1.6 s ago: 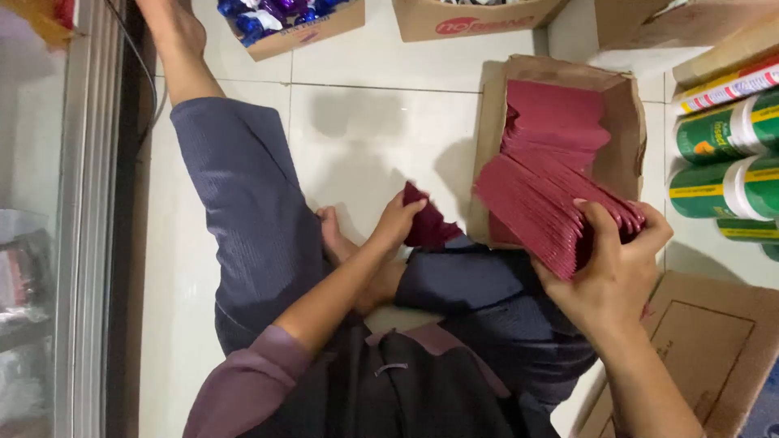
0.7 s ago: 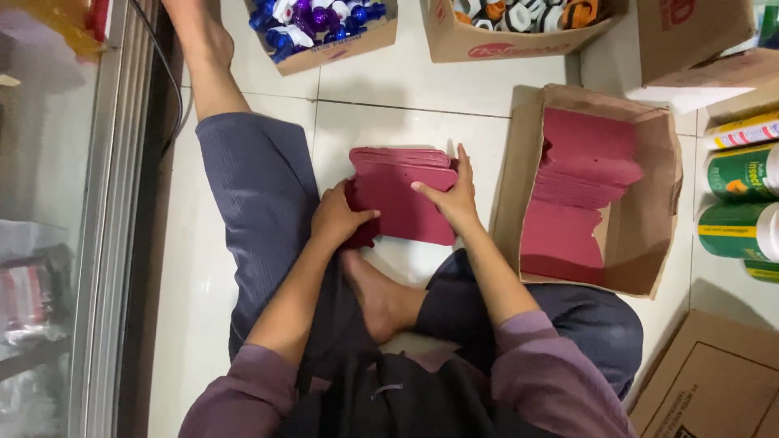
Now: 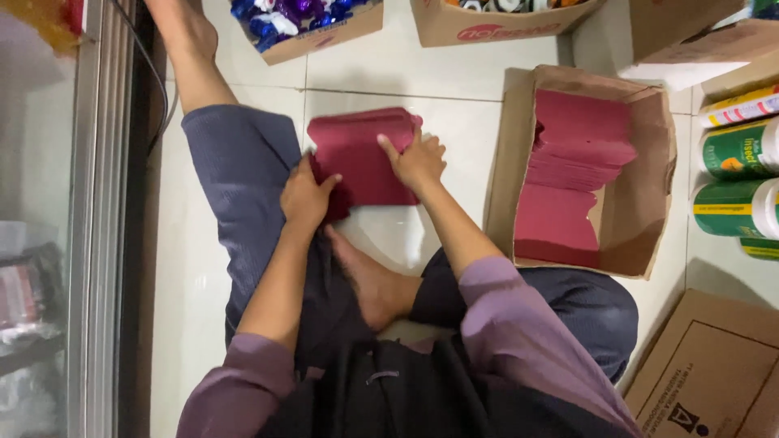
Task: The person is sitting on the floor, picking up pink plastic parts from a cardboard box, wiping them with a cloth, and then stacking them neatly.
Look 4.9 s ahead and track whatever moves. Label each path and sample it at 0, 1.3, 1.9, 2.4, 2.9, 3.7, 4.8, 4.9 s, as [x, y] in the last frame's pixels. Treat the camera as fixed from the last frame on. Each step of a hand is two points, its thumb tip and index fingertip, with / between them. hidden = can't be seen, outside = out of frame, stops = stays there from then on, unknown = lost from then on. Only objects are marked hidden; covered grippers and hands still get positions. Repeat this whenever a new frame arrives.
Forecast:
stack of pink plastic parts: [364, 156] [363, 161] [357, 141] stops
flat pink plastic part: [555, 224] [557, 227] [457, 204] [359, 201] [341, 203] stops
stack of pink plastic parts: [581, 137] [581, 137] [581, 137] [581, 137] [581, 137] [575, 135] [603, 156] [617, 165]
dark maroon cloth: [333, 201] hidden hidden hidden [450, 226] [473, 258] [487, 285] [484, 286]
left hand: [339, 176]/[308, 154] [363, 194]/[364, 157] [359, 170]/[348, 138] [340, 146]/[336, 130] [452, 236]/[459, 216] [477, 250]/[479, 231] [518, 248]/[493, 228] [520, 248]/[490, 224]
right hand: [380, 135]/[418, 125] [574, 209]/[594, 214] [484, 193]/[508, 190] [384, 186]/[407, 156] [647, 175]/[615, 180] [607, 125]/[591, 149] [652, 187]/[640, 167] [671, 200]/[661, 188]

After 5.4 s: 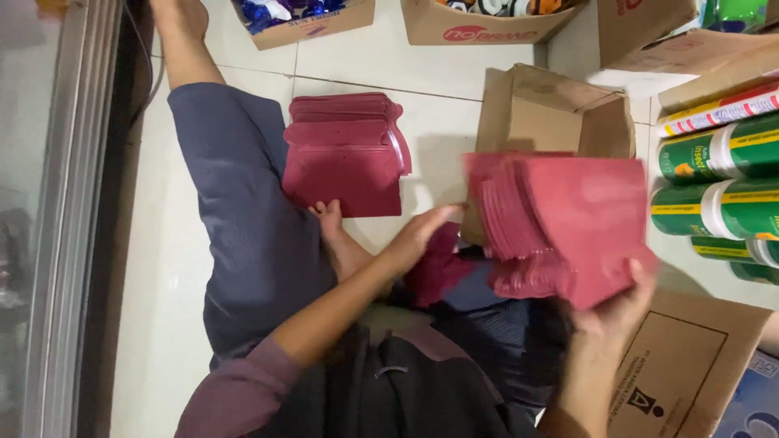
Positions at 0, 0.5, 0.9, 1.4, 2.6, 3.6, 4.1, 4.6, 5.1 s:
stack of pink plastic parts: [562, 229] [398, 203] [401, 202] [399, 215] [407, 228] stops
dark maroon cloth: [438, 265] [322, 242] [334, 235] [335, 213] [391, 235] [433, 235] [479, 242] [458, 248] [504, 219]
curved pink plastic part: hidden hidden hidden [402, 205] [402, 205] [402, 205] [408, 207] [408, 204] [458, 168]
left hand: [448, 208]/[470, 214] [388, 187]/[366, 170] [363, 193]/[329, 174] [356, 211]/[323, 183] [376, 222]/[361, 217] [415, 246]/[400, 229] [377, 211]/[345, 184] [360, 209]/[350, 211] [358, 200]/[339, 172]
right hand: [629, 262]/[628, 224] [443, 203]/[428, 208] [417, 208]/[447, 216] [450, 237]/[468, 226] [409, 237]/[418, 220] [456, 200]/[419, 202] [471, 238]/[476, 228] [447, 232]/[452, 228] [473, 208]/[493, 198]

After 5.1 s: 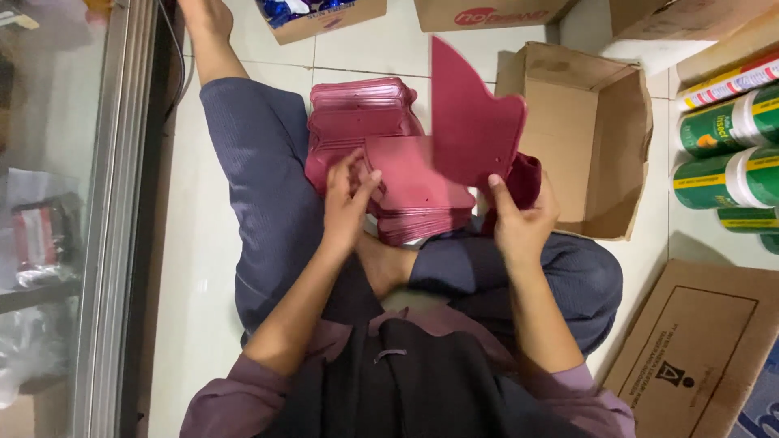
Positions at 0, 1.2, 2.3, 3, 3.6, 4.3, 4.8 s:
dark maroon cloth: [521, 185] [451, 102] [420, 157] [463, 92] [385, 151] [456, 120] [458, 161]
curved pink plastic part: [475, 119] [398, 170] [376, 121] [409, 172] [443, 154] [383, 139] [378, 128]
left hand: [379, 175]/[359, 150] [369, 134]/[416, 143] [308, 103]/[359, 100] [360, 138]/[404, 140] [348, 123]/[393, 140] [311, 104]/[375, 102] [294, 99]/[348, 97]
right hand: [490, 176]/[509, 165] [446, 138]/[460, 87] [428, 190]/[447, 154] [464, 117]/[469, 81] [392, 169]/[365, 145] [455, 149]/[453, 115] [464, 184]/[459, 156]

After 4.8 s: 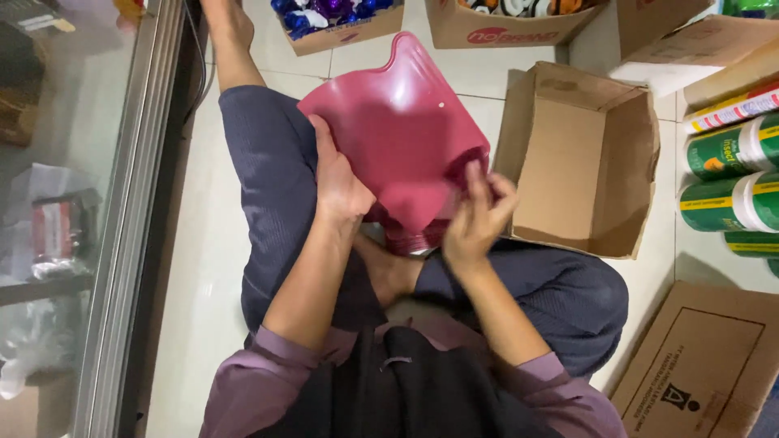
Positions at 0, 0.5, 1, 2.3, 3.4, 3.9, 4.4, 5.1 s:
dark maroon cloth: [469, 173] [498, 178] [432, 171] hidden [395, 205] [469, 211] [602, 204] [525, 187]
curved pink plastic part: [396, 136] [421, 132] [409, 139] [462, 164] [418, 142] [430, 131] [627, 149] [559, 133]
left hand: [314, 107]/[365, 107] [357, 121]/[377, 129] [367, 126]/[412, 141] [372, 132]/[380, 151] [362, 124]/[399, 144] [431, 172]/[448, 131] [431, 230]/[435, 181] [414, 222]/[417, 207]
right hand: [473, 195]/[470, 167] [473, 178]/[500, 158] [430, 194]/[432, 166] [398, 174]/[392, 142] [399, 227]/[390, 207] [461, 203]/[474, 171] [640, 180]/[635, 175] [532, 159]/[534, 170]

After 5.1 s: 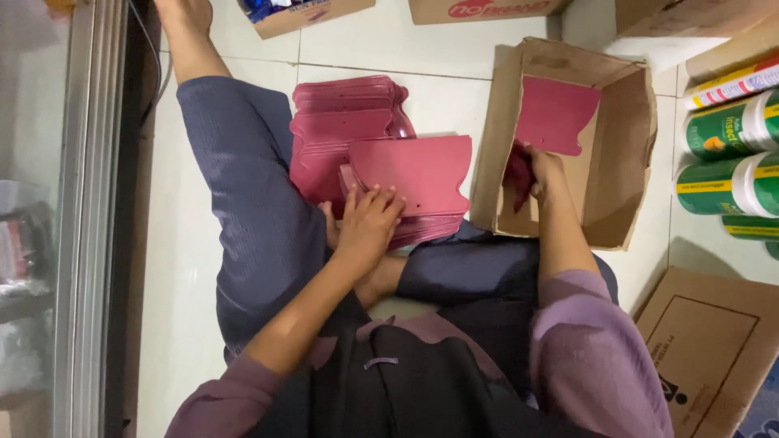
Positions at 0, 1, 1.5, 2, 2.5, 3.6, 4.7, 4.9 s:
dark maroon cloth: [520, 174] [461, 240] [433, 201] [401, 133] [426, 116] [439, 135] [372, 215] [420, 194]
curved pink plastic part: [411, 174] [431, 141] [374, 165] [390, 192] [401, 193] [406, 188] [401, 138] [364, 135]
left hand: [400, 220]/[403, 203] [387, 215]/[351, 173] [337, 162]/[379, 163] [337, 180]/[348, 191] [365, 187]/[335, 198] [309, 150]/[383, 165] [328, 147]/[377, 147] [291, 135]/[351, 127]
right hand: [527, 145]/[529, 156] [458, 180]/[456, 182] [459, 178]/[447, 146] [376, 193]/[381, 147] [413, 159]/[424, 109] [416, 173]/[429, 124] [367, 251]/[362, 225] [415, 228]/[411, 200]

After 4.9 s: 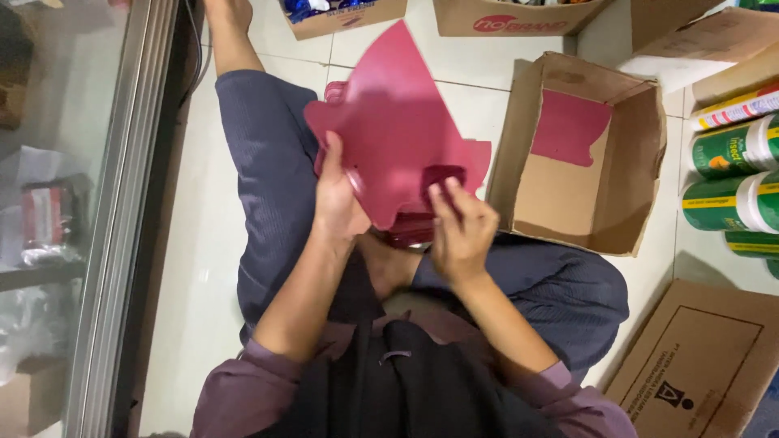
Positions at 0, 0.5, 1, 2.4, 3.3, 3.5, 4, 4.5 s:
dark maroon cloth: [442, 185] [473, 246] [410, 208] [449, 130] [486, 132] [425, 172] [498, 201] [641, 181]
curved pink plastic part: [392, 128] [422, 143] [411, 150] [442, 173] [422, 151] [425, 131] [392, 131] [631, 102]
left hand: [331, 119]/[384, 116] [378, 136]/[399, 138] [367, 143]/[401, 146] [384, 163]/[397, 165] [386, 125]/[374, 153] [378, 112]/[354, 155] [343, 117]/[369, 118] [417, 178]/[410, 158]
right hand: [436, 217]/[433, 190] [472, 180]/[473, 164] [393, 229]/[396, 197] [435, 166]/[438, 122] [468, 161]/[482, 121] [415, 203]/[416, 175] [507, 178]/[501, 169] [634, 163]/[651, 180]

